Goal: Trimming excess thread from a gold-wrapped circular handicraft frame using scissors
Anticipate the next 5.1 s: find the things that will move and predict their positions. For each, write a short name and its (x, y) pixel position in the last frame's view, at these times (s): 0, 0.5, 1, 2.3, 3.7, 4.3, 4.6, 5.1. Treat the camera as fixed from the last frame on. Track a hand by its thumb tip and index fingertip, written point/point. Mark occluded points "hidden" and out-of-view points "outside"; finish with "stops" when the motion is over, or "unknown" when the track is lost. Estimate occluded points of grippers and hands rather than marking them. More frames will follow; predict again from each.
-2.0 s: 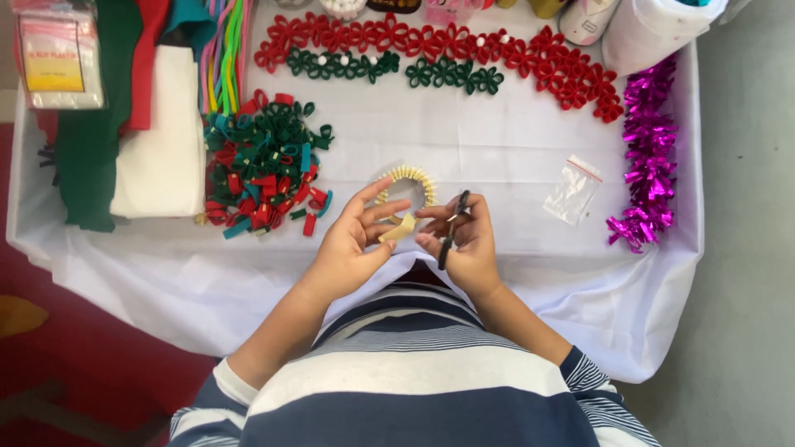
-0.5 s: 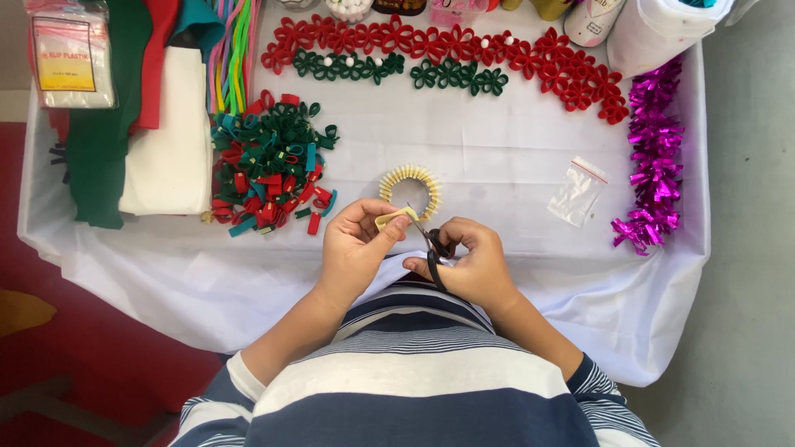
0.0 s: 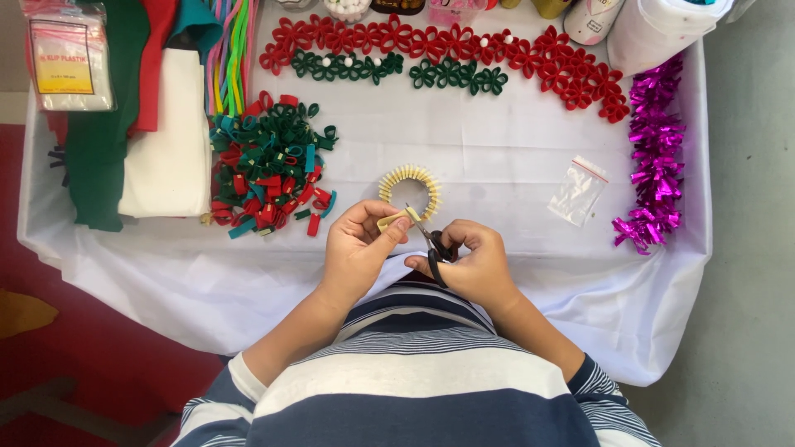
small black-handled scissors: (430, 241) (427, 254) (460, 218) (449, 204) (424, 244) (422, 255) (440, 264) (458, 221)
short pale yellow tape strip: (396, 219) (365, 229) (376, 234) (403, 234) (391, 221) (375, 213) (365, 210) (390, 222)
left hand: (409, 222)/(402, 213) (382, 228)/(377, 223) (395, 232)/(385, 229) (413, 239)/(413, 231) (401, 224)/(400, 212) (382, 227)/(379, 201) (372, 225)/(370, 200) (411, 241)/(392, 214)
right hand: (411, 261)/(443, 261) (415, 285)/(444, 285) (419, 227)/(459, 206) (428, 215)/(456, 209) (407, 259)/(434, 261) (411, 277)/(435, 279) (423, 287)/(438, 281) (424, 226)/(461, 207)

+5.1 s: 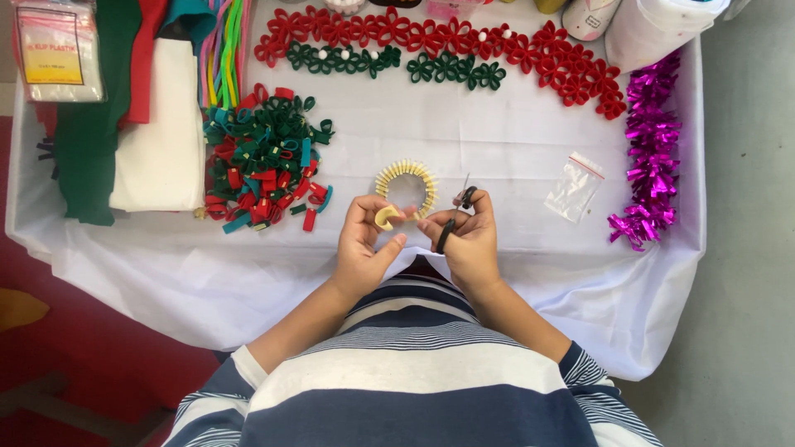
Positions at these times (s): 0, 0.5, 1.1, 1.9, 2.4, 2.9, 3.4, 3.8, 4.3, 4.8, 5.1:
small black-handled scissors: (455, 216) (442, 206) (438, 206) (446, 213) (446, 222) (431, 241) stops
short pale yellow tape strip: (386, 217) (392, 212) (390, 212) (407, 221) (404, 224) (395, 215) (391, 220) (391, 222) (391, 222) (390, 222) (378, 229)
left hand: (408, 236)/(389, 209) (398, 235)/(392, 200) (398, 235)/(392, 201) (399, 225)/(412, 209) (423, 238)/(413, 203) (402, 215)/(396, 204) (402, 220)/(397, 209) (403, 221)/(398, 210) (403, 222)/(398, 211) (403, 221)/(398, 212) (399, 225)/(394, 217)
right hand: (420, 221)/(458, 203) (415, 216)/(444, 210) (419, 216)/(444, 207) (409, 225)/(450, 205) (415, 230)/(451, 218) (406, 262)/(432, 247) (414, 262)/(444, 257) (413, 261)/(443, 259) (415, 263)/(446, 259) (418, 260)/(448, 260) (423, 258)/(448, 263)

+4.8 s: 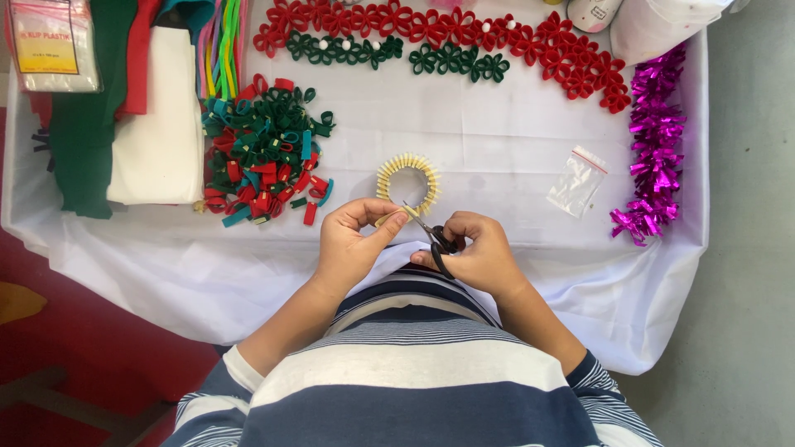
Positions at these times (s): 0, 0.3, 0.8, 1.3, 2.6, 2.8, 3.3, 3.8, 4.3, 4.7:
small black-handled scissors: (432, 236) (435, 235) (437, 260) (460, 206) (452, 192) (449, 191) (426, 228) (428, 233) (431, 237) (438, 248)
short pale yellow tape strip: (393, 216) (380, 223) (356, 218) (386, 219) (399, 221) (395, 214) (401, 205) (398, 213) (398, 217) (393, 242)
left hand: (405, 215)/(400, 206) (401, 219)/(397, 211) (366, 214)/(368, 213) (397, 218)/(392, 218) (401, 240)/(401, 215) (397, 223)/(396, 205) (395, 211)/(398, 194) (406, 220)/(399, 197) (404, 226)/(406, 199) (400, 247)/(411, 214)
right hand: (420, 255)/(450, 254) (425, 253)/(450, 257) (415, 282)/(425, 272) (425, 214)/(460, 195) (432, 203)/(461, 197) (432, 202)/(461, 197) (404, 253)/(434, 240) (414, 254)/(444, 252) (424, 254)/(452, 256) (426, 266)/(454, 266)

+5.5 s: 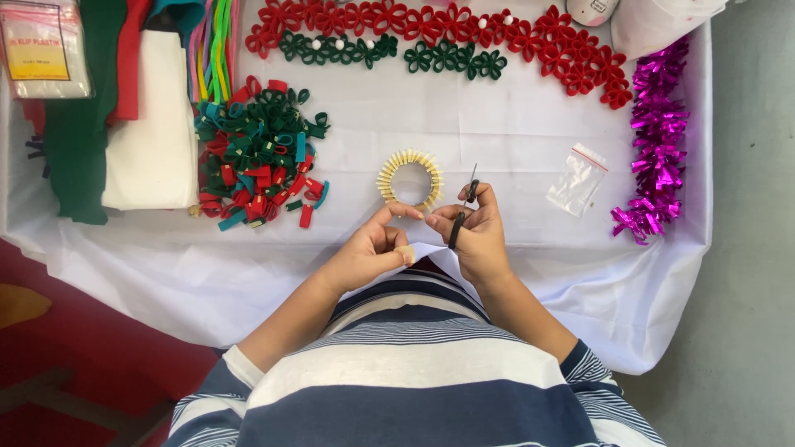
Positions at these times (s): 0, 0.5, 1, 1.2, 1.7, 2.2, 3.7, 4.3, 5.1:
small black-handled scissors: (463, 209) (450, 199) (446, 193) (445, 193) (421, 235) (421, 238) (460, 220) (441, 206) (442, 208)
short pale yellow tape strip: (405, 255) (395, 237) (394, 236) (396, 233) (390, 216) (390, 220) (401, 265) (383, 229) (392, 219)
left hand: (409, 257)/(419, 214) (397, 241)/(402, 207) (396, 241)/(401, 209) (396, 239)/(401, 212) (392, 221)/(385, 205) (393, 226)/(387, 211) (402, 264)/(415, 217) (381, 228)/(382, 195) (389, 242)/(409, 206)
right hand: (428, 218)/(463, 197) (424, 209)/(456, 201) (426, 205)/(456, 197) (423, 206)/(454, 198) (407, 261)/(434, 250) (408, 259)/(437, 255) (420, 229)/(459, 208) (417, 212)/(446, 208) (418, 213)/(447, 210)

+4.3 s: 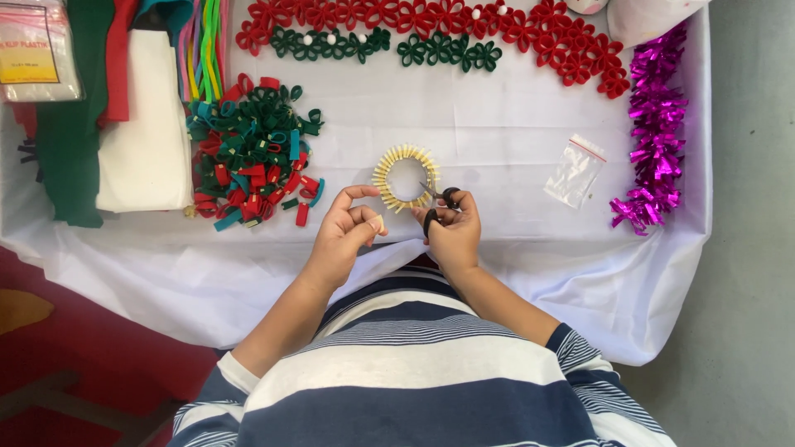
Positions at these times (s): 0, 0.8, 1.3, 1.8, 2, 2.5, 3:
small black-handled scissors: (437, 200) (438, 202) (432, 232) (438, 230) (431, 233) stops
short pale yellow tape strip: (379, 225) (387, 215) (392, 208) (388, 213) (391, 210) (400, 217) (397, 218)
left hand: (377, 224)/(377, 190) (386, 238)/(405, 202) (382, 221)/(380, 172) (384, 220)/(343, 161) (386, 215)/(345, 162) (396, 223)/(366, 173) (397, 224)/(375, 180)
right hand: (413, 207)/(442, 202) (415, 208)/(443, 205) (410, 250)/(436, 239) (420, 252)/(446, 244) (416, 257)/(444, 246) (420, 253)/(446, 249) (419, 256)/(464, 252)

